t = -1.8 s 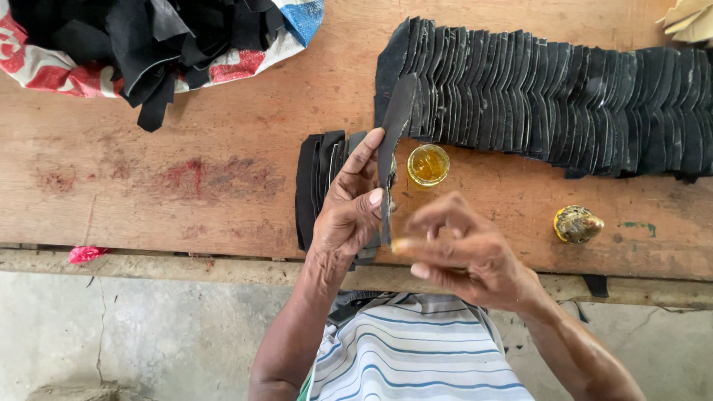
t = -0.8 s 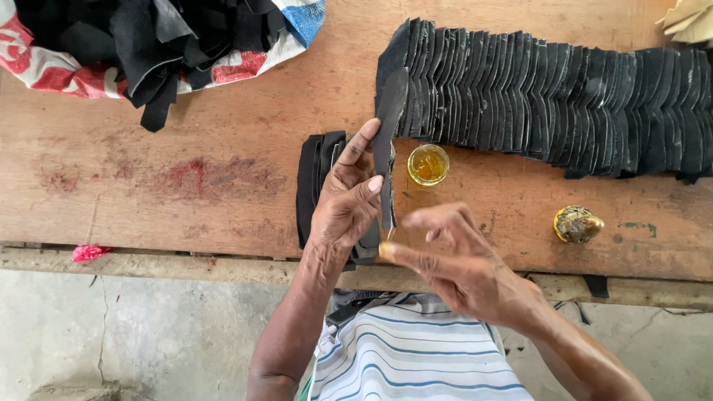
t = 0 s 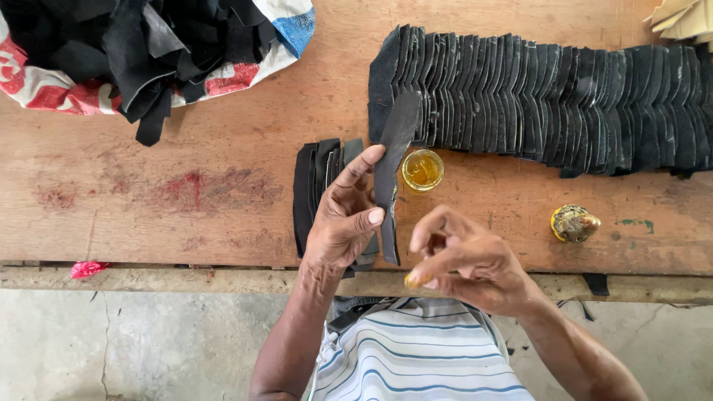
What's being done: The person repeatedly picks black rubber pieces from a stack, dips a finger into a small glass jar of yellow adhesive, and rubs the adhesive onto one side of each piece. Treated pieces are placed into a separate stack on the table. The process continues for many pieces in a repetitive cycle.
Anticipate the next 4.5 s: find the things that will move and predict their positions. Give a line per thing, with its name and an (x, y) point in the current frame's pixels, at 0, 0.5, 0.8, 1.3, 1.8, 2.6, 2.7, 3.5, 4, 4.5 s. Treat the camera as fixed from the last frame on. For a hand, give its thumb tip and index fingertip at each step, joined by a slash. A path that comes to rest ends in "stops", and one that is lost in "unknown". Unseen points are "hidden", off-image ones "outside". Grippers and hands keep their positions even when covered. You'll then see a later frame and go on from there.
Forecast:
black rubber piece: (388, 175) (345, 129) (365, 81) (377, 81) (374, 77) stops
black rubber piece: hidden (358, 199) (358, 199) (358, 199) (358, 199) (372, 199) (369, 198) (372, 231) (387, 222) (388, 214)
left hand: (381, 215)/(378, 156) (342, 151)/(340, 131) (359, 99)/(360, 94) (380, 86)/(379, 74) (361, 157)/(350, 131) (361, 190)/(351, 175) (364, 192)/(361, 176) (379, 207)/(382, 172) (381, 200)/(381, 154) (383, 201)/(374, 133)
right hand: (421, 280)/(410, 264) (456, 260)/(458, 225) (453, 248)/(460, 203) (458, 239)/(466, 192) (441, 238)/(439, 192) (441, 208)/(427, 177) (448, 211)/(434, 178) (416, 255)/(415, 159) (412, 260)/(403, 174) (413, 249)/(409, 197)

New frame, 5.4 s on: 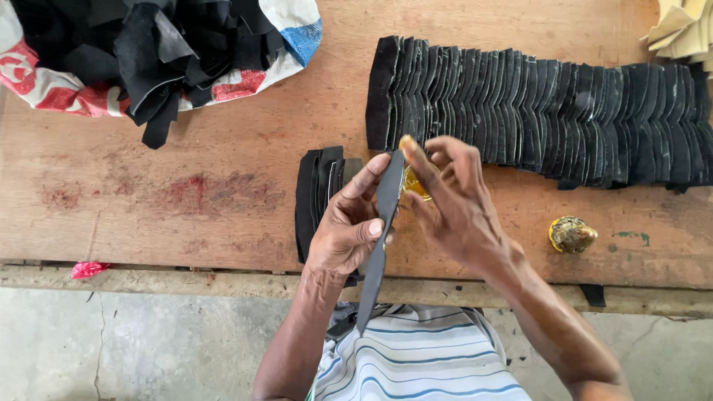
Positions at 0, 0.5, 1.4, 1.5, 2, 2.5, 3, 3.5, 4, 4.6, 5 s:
black rubber piece: (381, 236) (373, 231) (376, 215) (373, 209) (362, 202) (372, 199) (380, 182) (376, 163) (372, 155) (391, 181) (393, 187)
left hand: (381, 223)/(385, 158) (375, 224)/(381, 157) (376, 209)/(373, 140) (375, 206)/(369, 134) (358, 213)/(355, 184) (369, 230)/(367, 191) (379, 231)/(376, 165) (383, 213)/(372, 145) (383, 201)/(367, 139) (391, 227)/(386, 156) (389, 238)/(390, 169)
right hand: (405, 198)/(405, 149) (402, 222)/(401, 177) (395, 254)/(383, 207) (392, 270)/(377, 233) (436, 225)/(424, 184) (443, 218)/(436, 187) (432, 284)/(431, 198) (408, 284)/(400, 209) (407, 263)/(393, 232) (408, 226)/(401, 188) (422, 191)/(419, 150)

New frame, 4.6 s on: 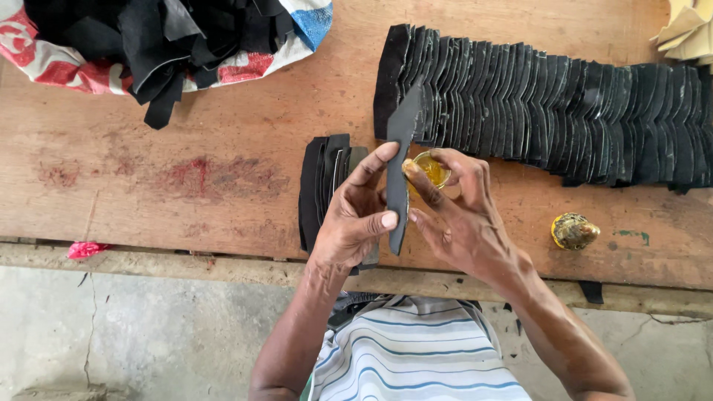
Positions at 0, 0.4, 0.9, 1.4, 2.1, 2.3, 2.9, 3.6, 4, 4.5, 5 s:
black rubber piece: (399, 169) (401, 175) (343, 133) (383, 83) stops
olive-black rubber piece: hidden hidden (362, 206) (362, 206) (362, 206) (362, 206) (362, 206) (367, 205) (359, 203) (369, 232) (377, 233)
small glass jar of yellow adhesive: (429, 172) (429, 172) (429, 172) (429, 172) (429, 172) (423, 186) (420, 171) stops
left hand: (395, 218)/(391, 146) (392, 228)/(395, 159) (340, 147)/(340, 147) (380, 95)/(379, 74) (372, 117)/(357, 92) (358, 191)/(353, 158) (357, 201)/(351, 146) (355, 198)/(361, 154) (351, 184)/(339, 161) (369, 216)/(378, 172) (380, 220)/(389, 167)
right hand: (410, 218)/(406, 179) (426, 184)/(426, 141) (463, 196)/(523, 131) (473, 212)/(523, 140) (416, 233)/(469, 142) (411, 228)/(456, 156) (421, 220)/(429, 152) (440, 207)/(427, 183) (467, 212)/(475, 177) (422, 263)/(435, 177) (416, 262)/(414, 177)

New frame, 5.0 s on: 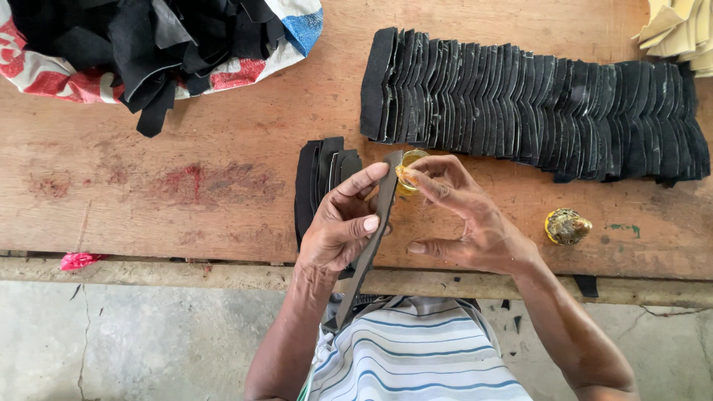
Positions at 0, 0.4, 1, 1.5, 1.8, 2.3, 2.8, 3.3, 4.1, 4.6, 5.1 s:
olive-black rubber piece: (373, 234) (376, 222) (376, 213) (375, 214) (375, 222) (380, 230) (371, 214) (349, 215) (366, 183) (374, 177) (367, 163)
left hand: (376, 221)/(383, 169) (378, 207)/(378, 155) (380, 199)/(376, 149) (380, 200)/(379, 153) (377, 206)/(382, 160) (379, 221)/(388, 174) (370, 198)/(370, 164) (355, 226)/(350, 198) (370, 213)/(361, 171) (374, 219)/(369, 161) (374, 208)/(363, 146)
right hand: (413, 262)/(408, 178) (410, 243)/(400, 202) (418, 220)/(395, 204) (417, 203)/(398, 185) (411, 212)/(393, 187) (412, 198)/(413, 150) (410, 237)/(405, 205) (435, 211)/(419, 185) (486, 243)/(523, 164) (416, 280)/(395, 195) (409, 283)/(394, 228)

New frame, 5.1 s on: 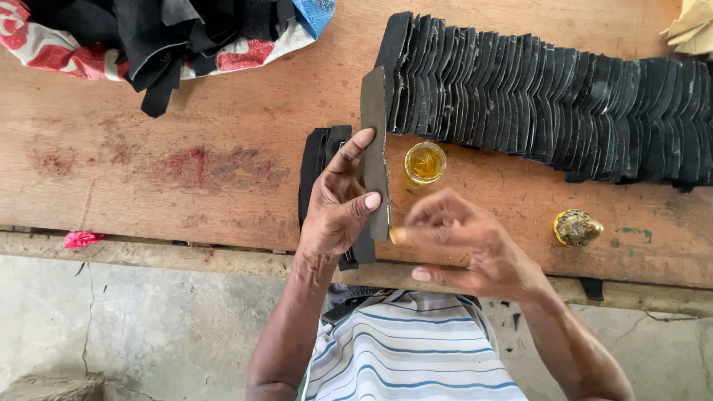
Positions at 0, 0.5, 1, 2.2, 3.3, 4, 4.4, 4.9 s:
olive-black rubber piece: (375, 154) (378, 148) (376, 143) (393, 168) (367, 62) (382, 61) stops
left hand: (379, 200)/(371, 135) (379, 184)/(369, 126) (379, 184)/(369, 127) (384, 213)/(385, 150) (365, 77)/(366, 60) (379, 84)/(361, 48) (367, 179)/(351, 133) (364, 203)/(348, 153)
right hand: (411, 277)/(399, 221) (411, 238)/(396, 215) (415, 243)/(383, 232) (413, 217)/(408, 191) (462, 233)/(464, 204) (454, 226)/(454, 196) (453, 221)/(459, 185) (440, 215)/(431, 177)

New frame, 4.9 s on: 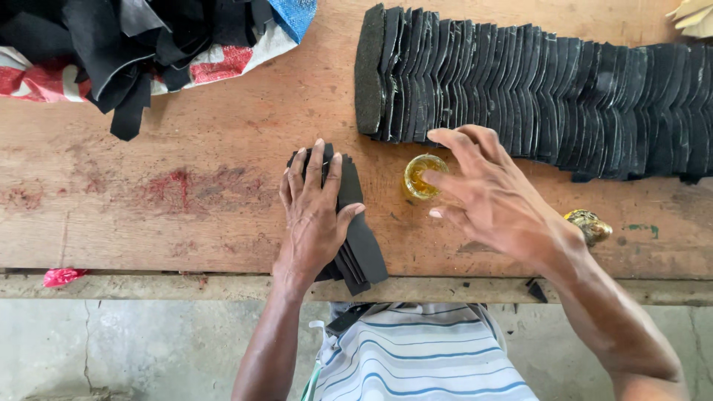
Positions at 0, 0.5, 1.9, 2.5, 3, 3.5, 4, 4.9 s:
dark gray rubber piece: (361, 223) (362, 224) (389, 246) (391, 221) (390, 205) (374, 168) (380, 169) (385, 187)
left hand: (360, 208)/(340, 156) (355, 194)/(346, 161) (377, 228)/(386, 178) (382, 208)/(384, 153) (382, 212)/(375, 132) (377, 179)/(355, 103) (377, 177)/(357, 99) (383, 197)/(368, 114)
right hand: (441, 218)/(429, 179) (439, 206)/(429, 179) (422, 256)/(428, 172) (414, 249)/(402, 196) (416, 274)/(407, 222) (405, 257)/(390, 234) (414, 229)/(397, 207) (403, 238)/(389, 197)

